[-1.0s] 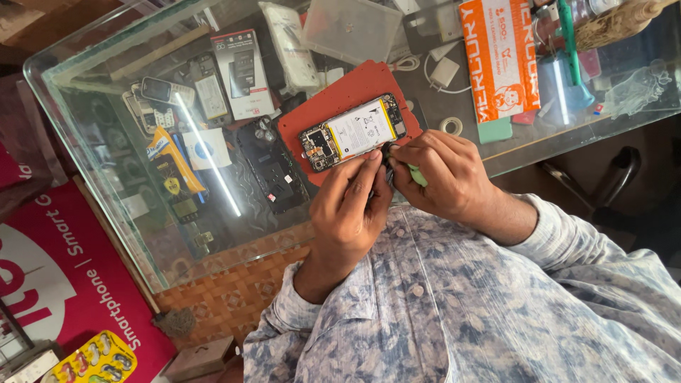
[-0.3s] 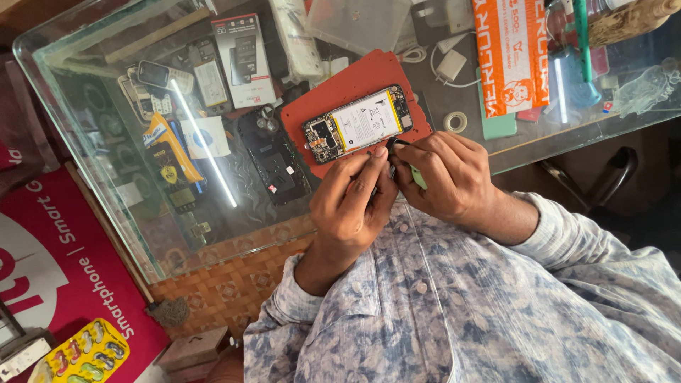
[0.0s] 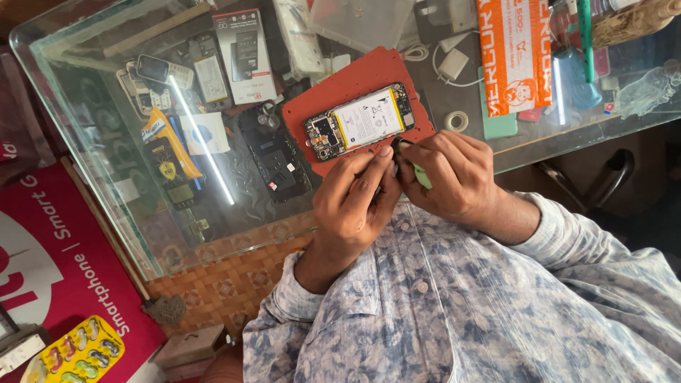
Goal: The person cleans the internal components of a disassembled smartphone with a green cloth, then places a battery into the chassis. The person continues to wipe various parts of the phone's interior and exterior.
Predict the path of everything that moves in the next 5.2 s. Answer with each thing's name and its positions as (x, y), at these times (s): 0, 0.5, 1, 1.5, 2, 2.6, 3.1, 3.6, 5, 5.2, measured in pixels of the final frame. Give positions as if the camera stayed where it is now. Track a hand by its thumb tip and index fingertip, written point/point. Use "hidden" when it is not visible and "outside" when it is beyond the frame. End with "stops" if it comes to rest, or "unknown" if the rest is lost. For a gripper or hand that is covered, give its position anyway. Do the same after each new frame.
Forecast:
green cloth: (421, 177) (419, 184) (421, 181) (434, 181) (424, 175) (421, 180) (423, 179) (425, 173) (423, 177) (456, 177)
black phone housing frame: (397, 155) (396, 155) (398, 152) (389, 165) (392, 160) (393, 157) (391, 159) (391, 157) (389, 157) (385, 166)
left hand: (388, 167)/(386, 145) (388, 170)/(385, 150) (387, 167)/(385, 147) (370, 162)/(362, 146) (381, 168)/(375, 149) (382, 168)/(377, 152) (380, 167)/(374, 152) (381, 166)/(373, 152) (381, 169)/(373, 150) (368, 169)/(359, 150)
right hand: (403, 156)/(408, 150) (402, 162)/(407, 153) (400, 161)/(406, 152) (414, 158)/(420, 153) (403, 154)/(410, 147) (399, 159)/(409, 153) (401, 159)/(410, 154) (403, 156)/(412, 150) (399, 159)/(411, 157) (441, 146)/(448, 148)

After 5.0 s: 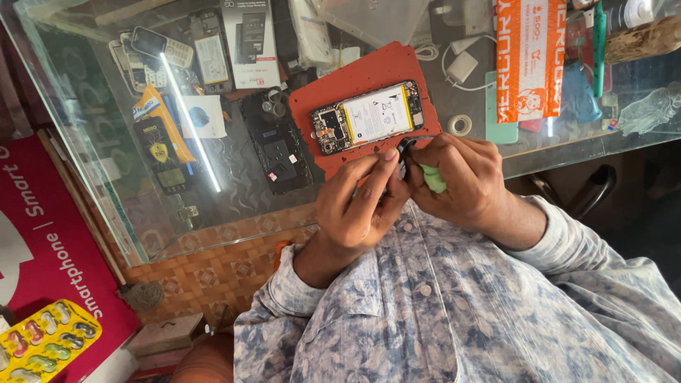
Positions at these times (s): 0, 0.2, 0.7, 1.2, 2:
green cloth: (433, 179) (466, 182) (546, 70) (539, 69) (539, 69)
black phone housing frame: (404, 155) (400, 164) (484, 331) (387, 198) (379, 154)
left hand: (393, 167)/(390, 147) (382, 166)/(377, 145) (414, 330)/(392, 304) (364, 179)/(374, 186) (359, 171)/(348, 148)
right hand: (410, 159)/(424, 157) (454, 149)/(462, 152) (526, 82)/(543, 66) (411, 170)/(381, 157) (386, 165)/(388, 154)

